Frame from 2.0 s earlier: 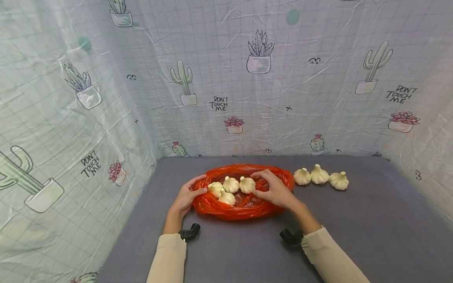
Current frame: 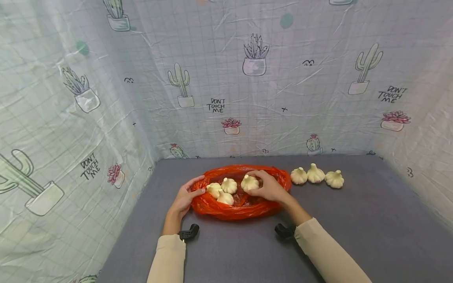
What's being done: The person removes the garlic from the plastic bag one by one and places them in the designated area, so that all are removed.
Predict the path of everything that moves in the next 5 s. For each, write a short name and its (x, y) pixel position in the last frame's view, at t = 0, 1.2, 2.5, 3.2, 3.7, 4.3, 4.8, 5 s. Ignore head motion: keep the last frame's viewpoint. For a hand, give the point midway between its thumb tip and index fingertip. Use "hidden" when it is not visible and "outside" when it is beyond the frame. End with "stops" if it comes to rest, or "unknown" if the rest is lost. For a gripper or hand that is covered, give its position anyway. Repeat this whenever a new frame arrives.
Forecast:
white garlic bulb: (250, 184) (275, 192) (293, 188) (303, 186) (305, 188) stops
right hand: (246, 184) (271, 193) (291, 188) (300, 185) (303, 188) stops

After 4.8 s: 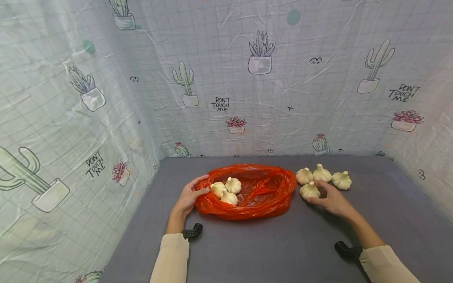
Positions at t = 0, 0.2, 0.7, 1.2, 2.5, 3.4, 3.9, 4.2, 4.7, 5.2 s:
right hand: (309, 191) (309, 190) (310, 190) (312, 189) (277, 197) (236, 185) (229, 185) (229, 186) (231, 187) (234, 186)

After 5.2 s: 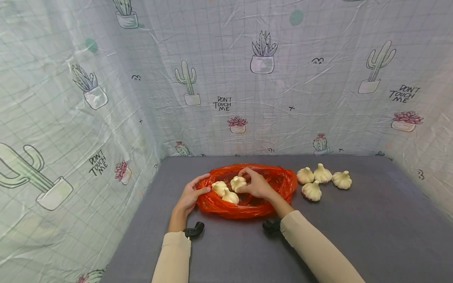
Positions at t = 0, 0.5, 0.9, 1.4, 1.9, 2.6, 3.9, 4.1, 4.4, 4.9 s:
white garlic bulb: (239, 184) (245, 182) (251, 182) (262, 185) (270, 186) (278, 183) (323, 161) (331, 160) (342, 159) (357, 164)
right hand: (236, 185) (243, 183) (250, 183) (260, 186) (269, 187) (278, 183) (325, 161) (333, 160) (345, 159) (360, 163)

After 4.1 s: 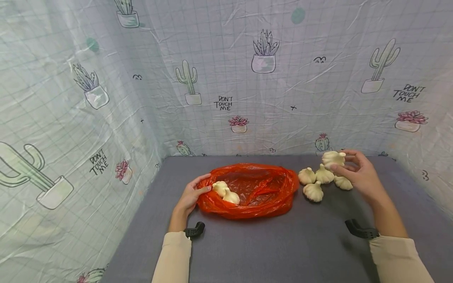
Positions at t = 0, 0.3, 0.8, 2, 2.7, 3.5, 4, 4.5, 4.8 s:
white garlic bulb: (333, 160) (344, 160) (360, 165) (366, 181) (366, 183) stops
right hand: (335, 160) (347, 160) (362, 164) (367, 180) (370, 182) (370, 183) (369, 181) (363, 162) (339, 159)

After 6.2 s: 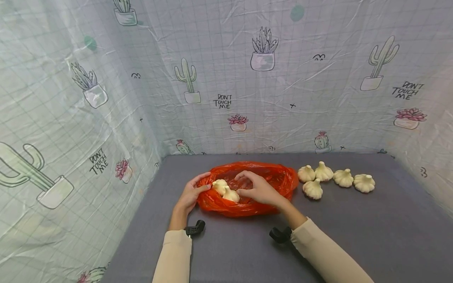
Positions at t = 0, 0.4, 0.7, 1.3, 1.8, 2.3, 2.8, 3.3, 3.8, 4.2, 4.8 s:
white garlic bulb: (231, 196) (231, 196) (230, 196) (231, 196) (233, 191) (243, 184) (252, 185) (263, 185) (277, 186) (288, 187) (305, 183)
right hand: (234, 188) (229, 193) (228, 195) (228, 197) (229, 191) (240, 184) (249, 185) (260, 184) (275, 186) (286, 186) (305, 182)

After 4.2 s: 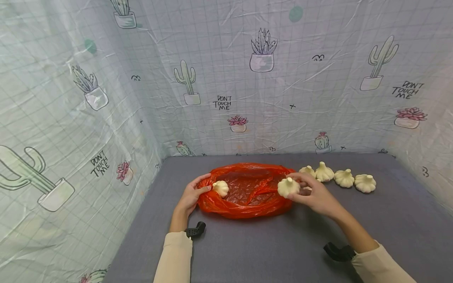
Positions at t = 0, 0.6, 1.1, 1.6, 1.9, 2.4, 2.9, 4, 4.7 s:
white garlic bulb: (288, 187) (306, 184) (317, 179) (327, 176) (331, 177) (333, 179) (332, 182) (333, 187) (332, 187)
right hand: (287, 187) (305, 183) (317, 177) (327, 175) (331, 175) (333, 177) (332, 180) (330, 185) (331, 185)

